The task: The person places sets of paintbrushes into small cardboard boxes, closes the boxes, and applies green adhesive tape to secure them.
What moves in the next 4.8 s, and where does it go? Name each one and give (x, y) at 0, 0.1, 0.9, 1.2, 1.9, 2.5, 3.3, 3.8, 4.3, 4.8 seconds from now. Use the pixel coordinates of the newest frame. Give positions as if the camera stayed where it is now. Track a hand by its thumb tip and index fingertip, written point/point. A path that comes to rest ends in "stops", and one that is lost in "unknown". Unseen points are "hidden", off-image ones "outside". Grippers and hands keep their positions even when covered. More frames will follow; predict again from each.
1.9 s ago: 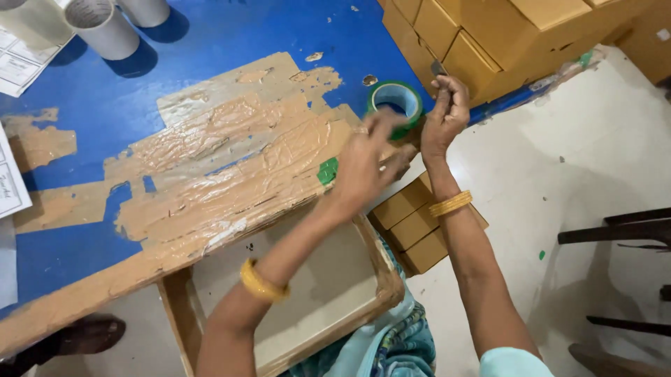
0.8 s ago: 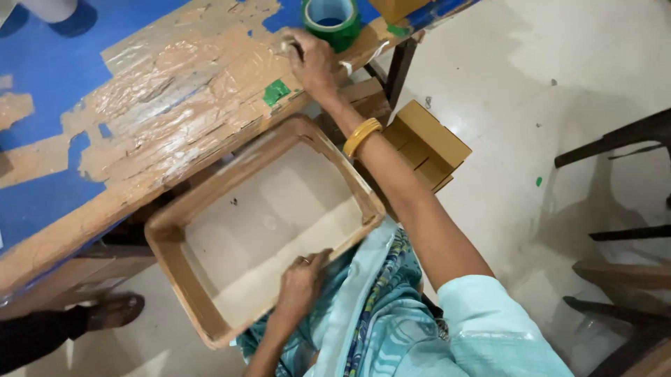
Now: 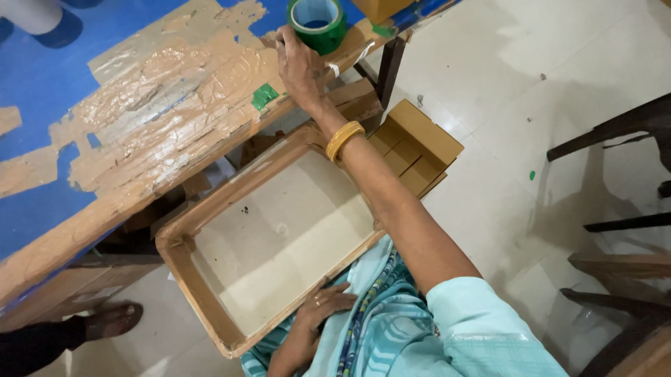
small metal cutter blade: (276, 39) (276, 40) (284, 72) (277, 62) (283, 52) (286, 55) (289, 56) (292, 56) (295, 56) (298, 55)
long yellow-brown cardboard box: hidden hidden hidden hidden hidden hidden hidden outside outside (157, 136)
left hand: (342, 324)/(349, 303) (322, 319)/(332, 307) (256, 253)/(256, 229) (286, 214)/(288, 192) (219, 96)/(218, 60) (210, 92)/(205, 57) (242, 85)/(240, 75) outside outside (133, 222)/(82, 197)
right hand: (276, 41)/(279, 39) (276, 40)/(280, 37) (286, 67)/(290, 63) (286, 64)/(287, 58) (291, 54)/(292, 45) (291, 55)/(292, 43) (297, 65)/(300, 56) (309, 76)/(309, 56) (308, 67)/(302, 54) (303, 58)/(299, 54)

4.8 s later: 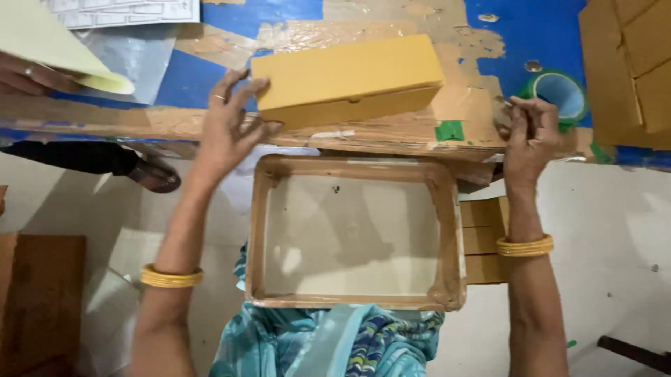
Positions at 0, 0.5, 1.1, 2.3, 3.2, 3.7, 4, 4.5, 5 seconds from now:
green tape roll: (556, 98) (556, 98) (528, 82) (366, 187) (342, 202) (336, 210) (339, 206) (345, 212) (353, 236)
small metal cutter blade: (505, 103) (467, 110) stops
long yellow-brown cardboard box: (346, 80) (330, 53) (313, 58) (312, 97) stops
left hand: (273, 131)/(261, 85) (295, 105)/(292, 72) (287, 102)/(277, 78) (319, 204)/(339, 184) (304, 221)/(318, 203) (307, 218)/(318, 209) (362, 261)/(332, 206) (354, 230)/(332, 193) (349, 229)/(354, 229)
right hand: (512, 110)/(513, 105) (522, 115)/(514, 109) (532, 96)/(544, 85) (363, 239)/(415, 208) (354, 231)/(359, 222) (349, 229)/(351, 220) (358, 221)/(364, 220) (371, 239)/(377, 238) (369, 223)/(394, 188)

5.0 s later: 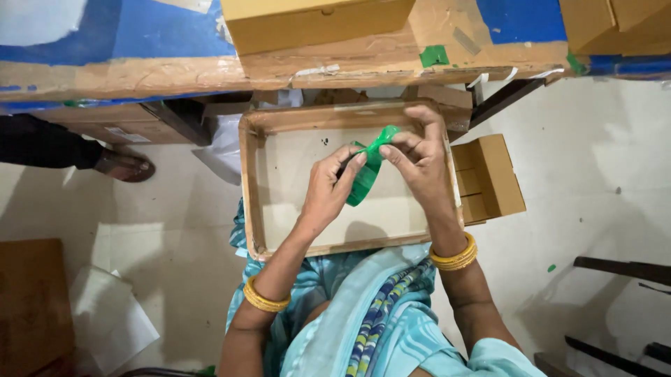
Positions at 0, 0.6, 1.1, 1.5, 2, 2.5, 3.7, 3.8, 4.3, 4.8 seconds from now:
green tape roll: (363, 174) (383, 168) (373, 183) (371, 194) (359, 240) (341, 273) (417, 167) (418, 162) (412, 154) (414, 152)
small metal cutter blade: (465, 41) (465, 41) (465, 41) (465, 41) (465, 41) (465, 41) (465, 41) (465, 41) (465, 41) (466, 57)
left hand: (364, 158)/(368, 159) (380, 195)/(381, 174) (354, 197)/(377, 183) (360, 201)/(373, 191) (346, 224)/(379, 205) (358, 236)/(378, 213) (430, 142)/(438, 143) (429, 134)/(436, 137) (418, 130)/(427, 136) (420, 130)/(428, 135)
right hand: (384, 151)/(408, 113) (386, 164)/(390, 151) outside unknown

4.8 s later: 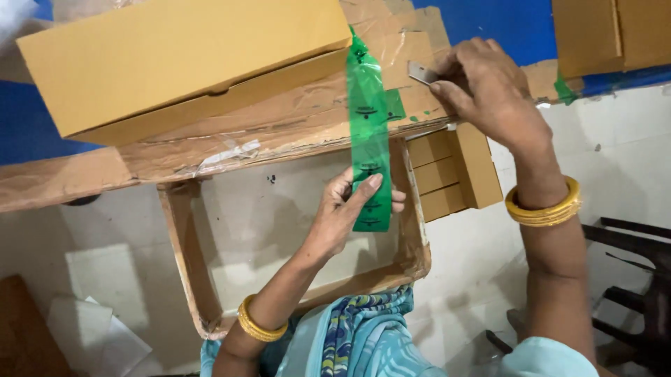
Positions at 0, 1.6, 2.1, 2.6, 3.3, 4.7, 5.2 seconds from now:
green tape roll: (371, 202) (337, 230) (338, 214) (291, 233) (264, 226) (313, 233) (286, 217)
small metal cutter blade: (421, 73) (456, 74) stops
long yellow-brown cardboard box: (189, 65) (189, 65) (189, 65) (221, 55) (320, 53) (230, 69) (230, 69)
left hand: (375, 179)/(387, 176) (341, 220)/(352, 208) (336, 236)/(360, 202) (287, 227)/(306, 200) (249, 215)/(275, 192) (319, 216)/(335, 202) (286, 208)/(302, 189)
right hand: (436, 87)/(449, 72) (528, 105)/(529, 93) (375, 138)/(372, 144) (197, 102)/(170, 29) (387, 89)/(425, 24) (334, 238)/(326, 196) (344, 371)/(342, 352)

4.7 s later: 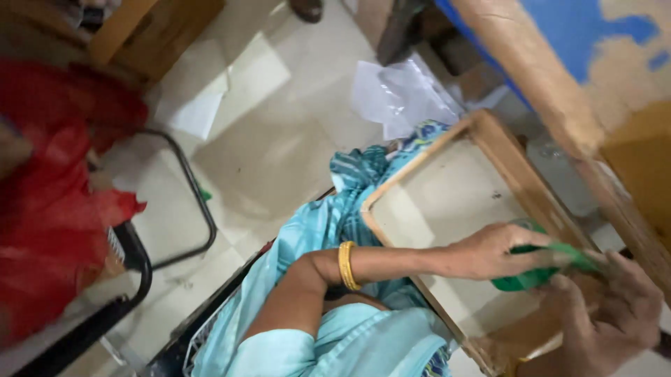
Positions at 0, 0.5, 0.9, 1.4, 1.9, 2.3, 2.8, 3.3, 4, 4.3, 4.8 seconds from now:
green tape roll: (522, 258) (521, 226) (531, 219) (499, 217) (496, 219) (514, 192) (532, 254) (522, 244) (547, 292) (529, 275) (547, 286)
left hand: (553, 260)/(560, 263) (545, 227)/(562, 230) (548, 216)/(576, 222) (526, 212)/(521, 225) (517, 211)/(512, 226) (537, 179)/(545, 189) (534, 271)/(546, 274) (492, 274)/(525, 300) (539, 319)/(586, 256) (522, 291)/(546, 266) (530, 299)/(540, 295)
right hand: (552, 285)/(605, 265) outside/(551, 369) unknown

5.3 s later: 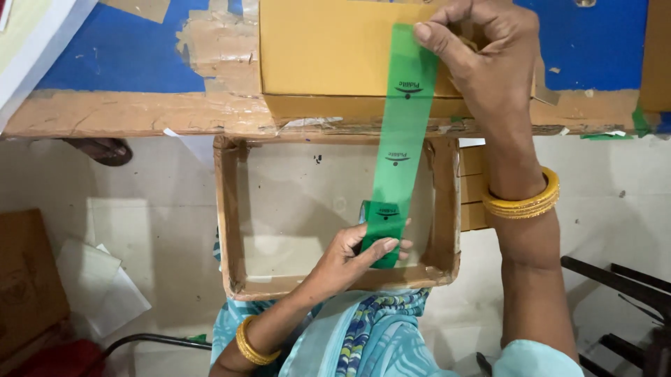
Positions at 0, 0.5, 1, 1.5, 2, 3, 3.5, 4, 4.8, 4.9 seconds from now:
green tape roll: (381, 234) (366, 207) (362, 193) (366, 197) (371, 182) (368, 177) (373, 173) (386, 177) (389, 181) (391, 182)
small metal cutter blade: (546, 95) hidden hidden hidden hidden hidden hidden (535, 98) (394, 94) (420, 104)
long yellow-brown cardboard box: (377, 58) (377, 58) (384, 59) (379, 55) (376, 89) (374, 57) (373, 48) (400, 54) stops
left hand: (390, 242)/(406, 224) (375, 204)/(386, 196) (371, 195)/(380, 184) (373, 181)/(394, 171) (375, 183)/(390, 181) (379, 141)/(402, 134) (379, 133)/(398, 130) (396, 132)/(417, 125) (401, 136)/(420, 139) (400, 140)/(421, 139)
right hand: (427, 34)/(434, 39) (436, 63)/outside (412, 132)/(388, 2) (426, 131)/(435, 1) (418, 145)/(419, 30) (389, 111)/(387, 1) (404, 104)/outside (533, 120)/(543, 109) (431, 147)/(408, 109) (465, 143)/(447, 113)

